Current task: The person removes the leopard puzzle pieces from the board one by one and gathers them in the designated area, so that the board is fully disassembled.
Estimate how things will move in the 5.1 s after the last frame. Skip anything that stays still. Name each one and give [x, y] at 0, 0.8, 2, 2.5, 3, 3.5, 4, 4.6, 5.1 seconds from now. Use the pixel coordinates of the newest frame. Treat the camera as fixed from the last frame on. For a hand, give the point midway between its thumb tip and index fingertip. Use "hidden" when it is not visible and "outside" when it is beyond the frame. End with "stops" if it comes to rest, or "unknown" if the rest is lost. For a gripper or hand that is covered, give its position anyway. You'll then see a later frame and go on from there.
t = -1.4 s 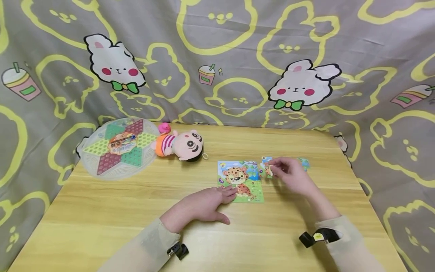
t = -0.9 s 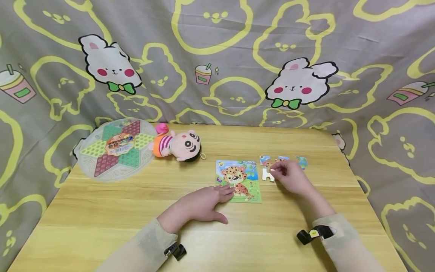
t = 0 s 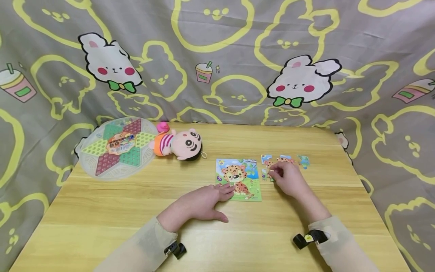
puzzle piece with leopard nose: [238, 176] [238, 176] [238, 176] [237, 177] [237, 177] [238, 177] [238, 177] [240, 174] [268, 170]
right hand: [272, 173] [262, 174] [239, 177] [239, 177] [239, 177] [240, 177] [239, 177] [244, 171] [270, 168]

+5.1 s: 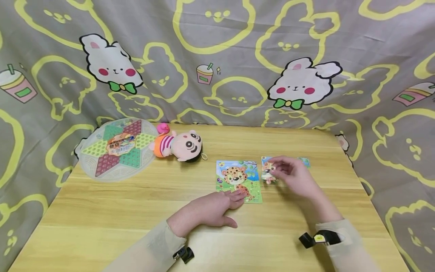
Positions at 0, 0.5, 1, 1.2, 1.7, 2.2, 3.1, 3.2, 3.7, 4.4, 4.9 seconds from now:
puzzle piece with leopard nose: [268, 172] [287, 173] [290, 177] stops
right hand: [271, 169] [290, 171] [295, 175] [294, 174] [293, 176] [286, 171] [254, 175] [253, 176] [253, 180] [255, 179] [257, 182]

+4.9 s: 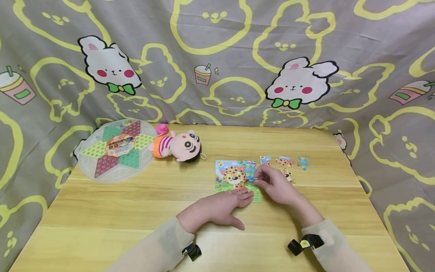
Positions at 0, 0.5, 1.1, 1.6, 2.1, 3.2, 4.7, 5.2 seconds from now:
puzzle piece with blue pond and grass: [250, 180] [249, 180] [269, 170] [289, 171] [308, 174] [308, 177] hidden [309, 179]
right hand: [255, 181] [257, 179] [277, 168] [297, 166] [315, 170] [312, 176] [288, 172] [274, 173]

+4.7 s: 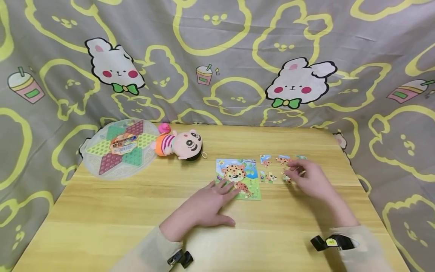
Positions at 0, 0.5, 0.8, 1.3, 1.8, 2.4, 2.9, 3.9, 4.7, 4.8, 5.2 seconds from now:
green grass corner puzzle piece: hidden [226, 191] [226, 191] [226, 191] [226, 191] [225, 189] [225, 188] [263, 180] [270, 192] stops
right hand: [288, 171] [274, 171] [267, 171] [244, 176] [226, 184] [226, 187] [226, 184] [267, 176] [270, 190] stops

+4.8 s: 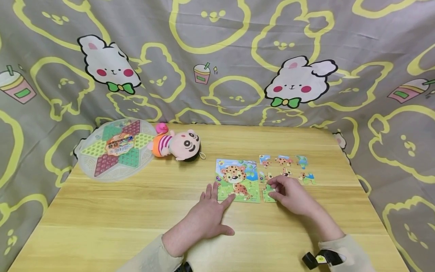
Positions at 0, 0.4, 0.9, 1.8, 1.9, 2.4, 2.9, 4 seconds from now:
puzzle piece with spotted leopard body: [241, 192] [241, 192] [241, 192] [240, 190] [239, 190] [240, 189] [241, 188] [251, 184]
right hand: [270, 191] [270, 192] [266, 189] [241, 188] [239, 188] [236, 189] [236, 191] [251, 182]

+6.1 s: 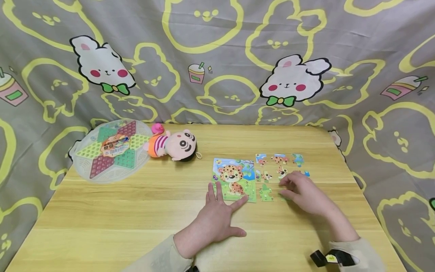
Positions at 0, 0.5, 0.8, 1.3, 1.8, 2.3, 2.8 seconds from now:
green corner puzzle piece with leopard tail: [250, 193] [250, 193] [249, 192] [250, 190] [255, 185] [293, 183] hidden
right hand: [281, 190] [250, 190] [248, 189] [247, 189] [257, 179] [294, 179] unknown

